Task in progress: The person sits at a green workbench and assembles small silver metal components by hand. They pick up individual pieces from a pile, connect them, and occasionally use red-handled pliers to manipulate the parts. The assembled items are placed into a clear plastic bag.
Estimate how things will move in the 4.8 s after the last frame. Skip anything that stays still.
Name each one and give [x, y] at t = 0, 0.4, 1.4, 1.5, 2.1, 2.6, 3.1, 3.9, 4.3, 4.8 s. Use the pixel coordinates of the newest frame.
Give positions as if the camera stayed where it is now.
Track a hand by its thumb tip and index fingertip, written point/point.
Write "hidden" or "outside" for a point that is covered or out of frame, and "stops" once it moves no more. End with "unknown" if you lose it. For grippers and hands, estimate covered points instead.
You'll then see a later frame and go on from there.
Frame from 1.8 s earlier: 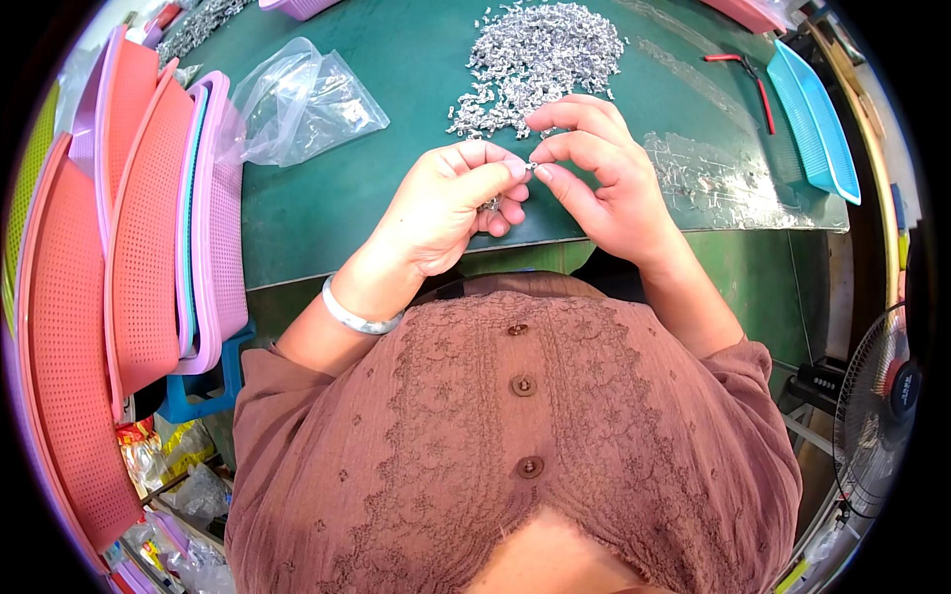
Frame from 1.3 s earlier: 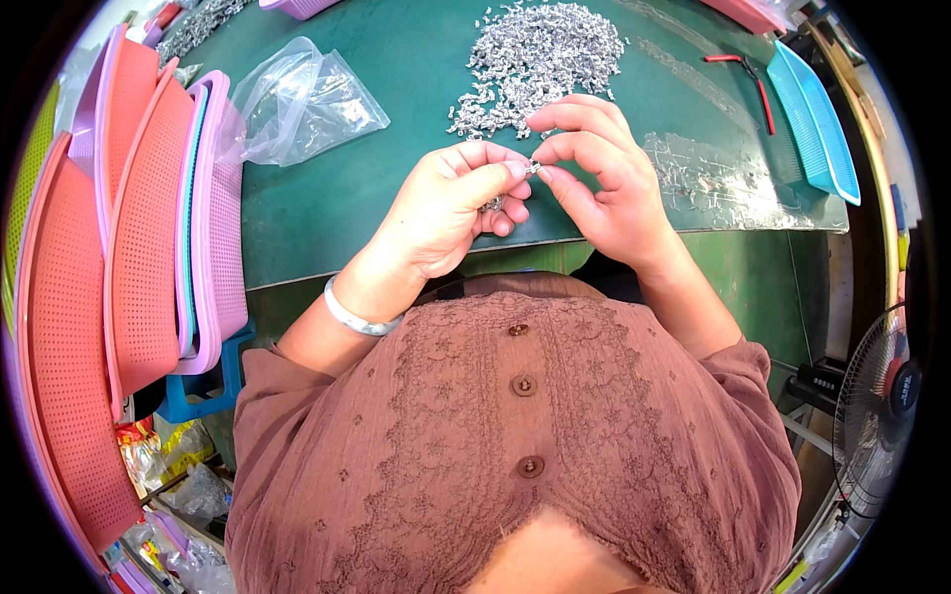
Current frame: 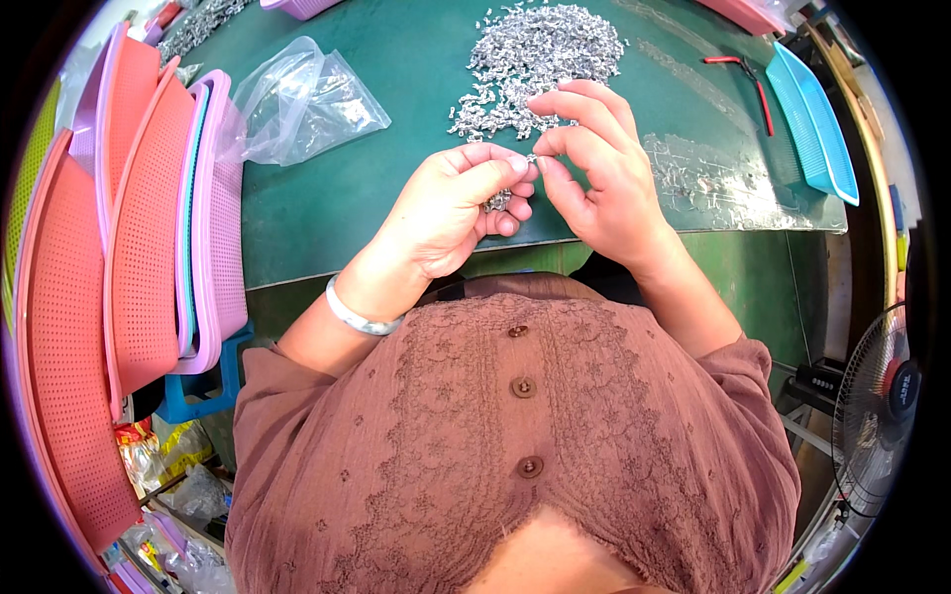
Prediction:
handful of assembled silver parts: [498, 200] [501, 202] [502, 182] [501, 182] [506, 195] [508, 203] [507, 198] [506, 190] [515, 197] [517, 203]
small silver metal part: hidden hidden [561, 144] [562, 146] [543, 157] [543, 167] [543, 168] hidden hidden hidden
left hand: [516, 159]/[526, 172] [525, 167]/[530, 172] [504, 161]/[524, 153] [505, 164]/[525, 154] [523, 152]/[533, 165] [530, 161]/[534, 169] [530, 169]/[535, 166] [519, 159]/[532, 157] [538, 159]/[543, 166] [545, 167]/[546, 168]
right hand: [550, 160]/[554, 153] [555, 169]/[557, 158] [586, 156]/[584, 146] [578, 160]/[578, 150] [562, 159]/[567, 152] [560, 171]/[563, 159] [582, 150]/[579, 132] [581, 153]/[578, 145] [567, 164]/[568, 151] [569, 172]/[570, 158]

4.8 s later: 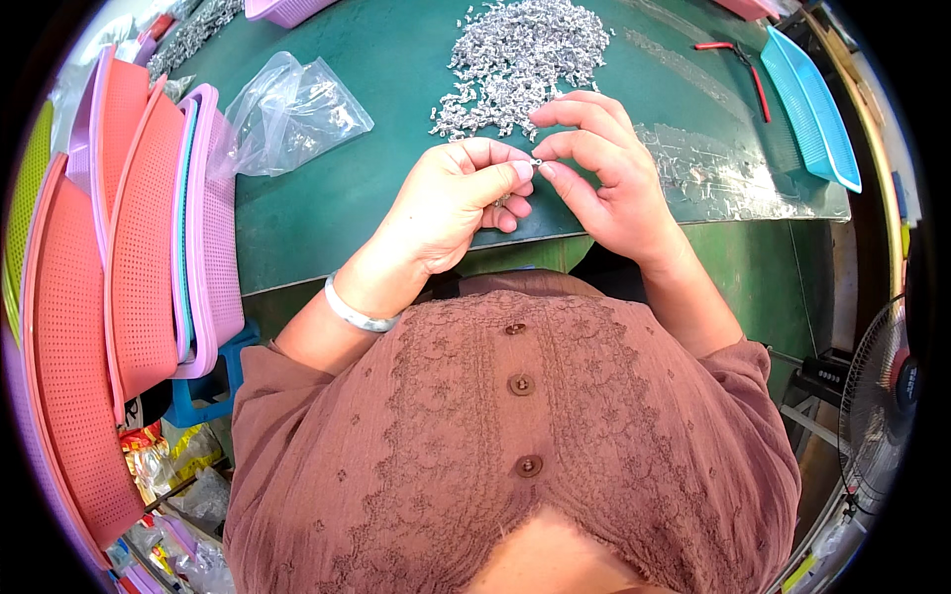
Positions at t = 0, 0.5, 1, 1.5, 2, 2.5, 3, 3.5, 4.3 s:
handful of assembled silver parts: [499, 200] [482, 193] [484, 196] [491, 196] [492, 195] [491, 197] [493, 198] [500, 198] [452, 184]
left hand: [526, 163]/[528, 164] [500, 157]/[513, 158] [503, 153]/[517, 161] [510, 150]/[520, 165] [505, 147]/[522, 170] [509, 150]/[522, 167] [515, 153]/[527, 167] [521, 157]/[537, 165] [460, 140]/[478, 142]
right hand: [552, 167]/[550, 152] [604, 141]/[600, 129] [549, 152]/[553, 144] [546, 160]/[548, 151] [545, 160]/[547, 150] [546, 160]/[547, 153] [558, 157]/[555, 149] [557, 162]/[560, 154] [530, 193]/[531, 184]

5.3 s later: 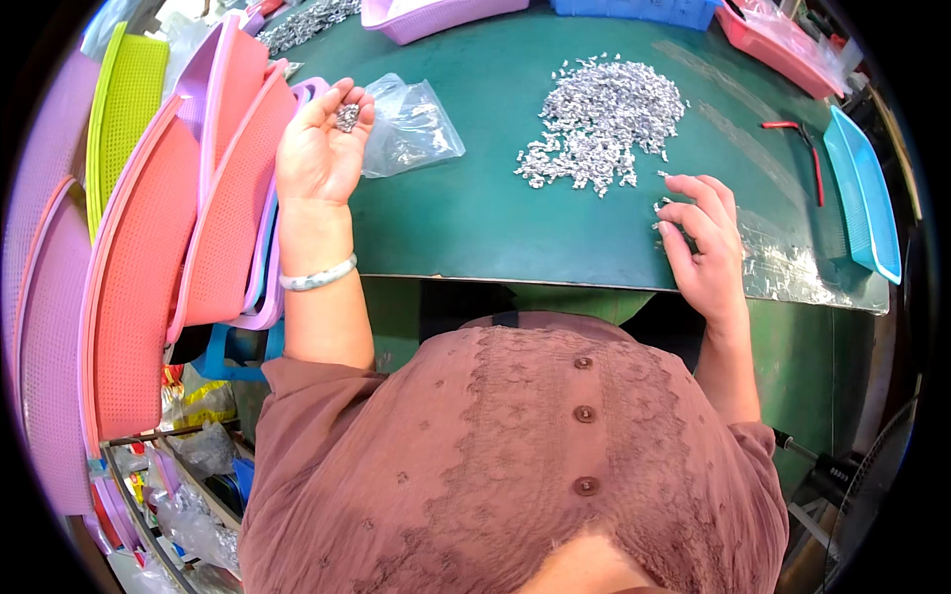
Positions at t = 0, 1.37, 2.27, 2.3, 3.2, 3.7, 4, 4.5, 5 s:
red-handled pliers: [805, 141] [805, 141] [785, 136] [784, 136] [625, 228] [616, 231] [617, 229] [619, 225] [622, 232]
handful of assembled silver parts: [346, 116] hidden [393, 141] stops
small silver metal part: hidden [656, 208] [583, 193] [579, 195] [549, 208] [551, 215] stops
left hand: [330, 90]/[347, 83] [643, 207]/[646, 198] [570, 190]/[590, 180] [566, 192]/[586, 182] [535, 207]/[555, 204] [534, 211]/[549, 218] [538, 210]/[556, 220] [547, 212]/[564, 225] [546, 217]/[556, 230]
right hand: [673, 226]/[671, 214] [669, 215]/[674, 211] [774, 136]/[786, 143] [775, 139]/[784, 146] [660, 259]/[658, 194] [649, 253]/[650, 195] [651, 251]/[652, 198] [657, 245]/[660, 198] [654, 260]/[662, 202]

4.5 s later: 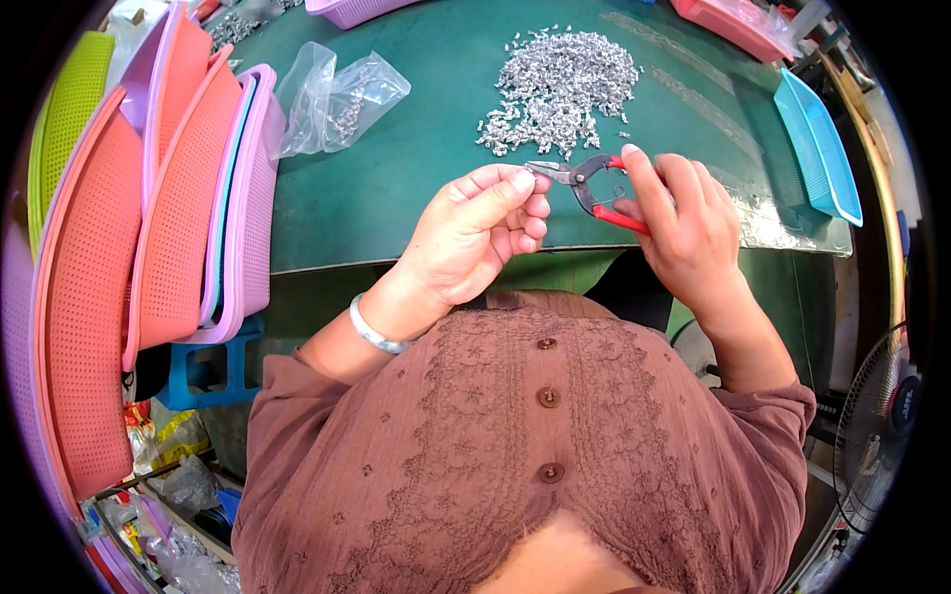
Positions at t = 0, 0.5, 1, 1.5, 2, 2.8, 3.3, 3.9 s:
red-handled pliers: [593, 183] [599, 189] [603, 193] [605, 193] [613, 201] [611, 180] [612, 176] [607, 170]
small silver metal part: [529, 169] [532, 174] [532, 179] [534, 182] [542, 188] [537, 158] stops
left hand: [519, 175]/[538, 187] [520, 179]/[531, 191] [520, 184]/[531, 196] [527, 188]/[536, 203] [534, 191]/[543, 210] [544, 172]/[552, 189] [540, 161]/[554, 177] [532, 157]/[538, 177]
right hand: [631, 201]/[633, 152] [630, 215]/[635, 156] [628, 213]/[631, 161] [633, 213]/[631, 166] [640, 221]/[630, 180] [644, 199]/[644, 159] [645, 201]/[642, 156] [650, 193]/[650, 141]

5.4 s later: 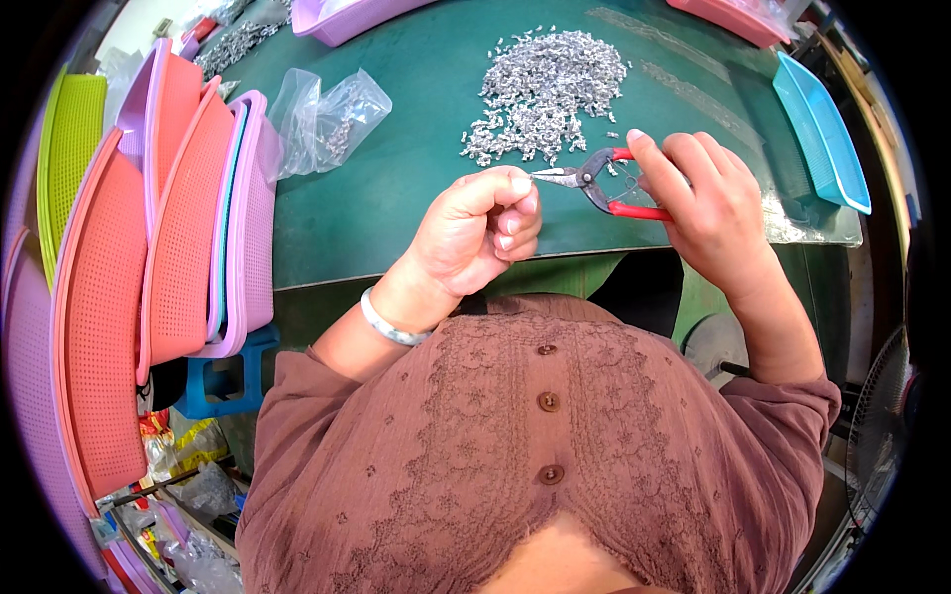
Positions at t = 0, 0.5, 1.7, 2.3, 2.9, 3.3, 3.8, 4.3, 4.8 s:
red-handled pliers: [600, 180] [612, 176] [646, 180] [659, 135] [643, 137] [645, 129] [682, 118] [728, 134] [732, 141]
small silver metal part: [529, 175] [532, 171] [584, 174] [610, 195] [608, 199] [609, 197] [594, 187] stops
left hand: [519, 179]/[516, 208] [518, 172]/[522, 201] [575, 179]/[576, 201] [606, 205]/[602, 220] [605, 213]/[601, 228] [605, 206]/[609, 224] [593, 190]/[601, 205] [582, 186]/[589, 190] [576, 194]/[580, 191]
right hand: [662, 183]/[640, 140] [658, 193]/[647, 141] [678, 211]/[677, 166] [624, 198]/[629, 168] [620, 202]/[622, 170] [623, 197]/[624, 164] [681, 154]/[703, 110] [702, 135]/[714, 116] [603, 197]/[601, 188]

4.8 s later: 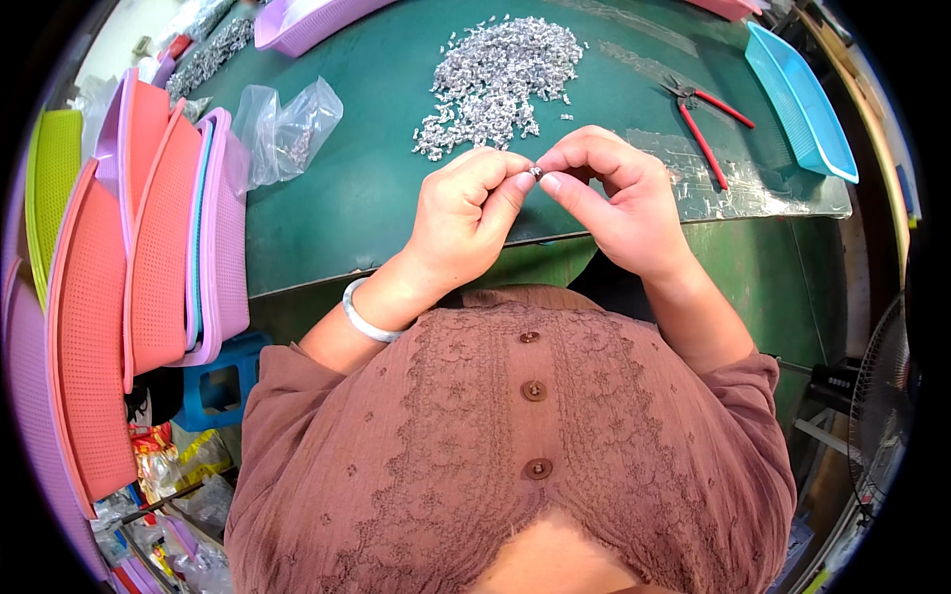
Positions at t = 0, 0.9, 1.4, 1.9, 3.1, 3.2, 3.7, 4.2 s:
left hand: [525, 180]/[530, 176] [525, 172]/[541, 202] [519, 165]/[533, 196] [525, 174]/[529, 200] [516, 166]/[518, 193] [517, 169]/[517, 189] stops
right hand: [550, 181]/[548, 171] [547, 173]/[537, 161] [545, 166]/[532, 161] [547, 170]/[536, 170] [541, 173]/[530, 175] [540, 174]/[532, 176] [542, 178]/[531, 182] [540, 178]/[530, 183]

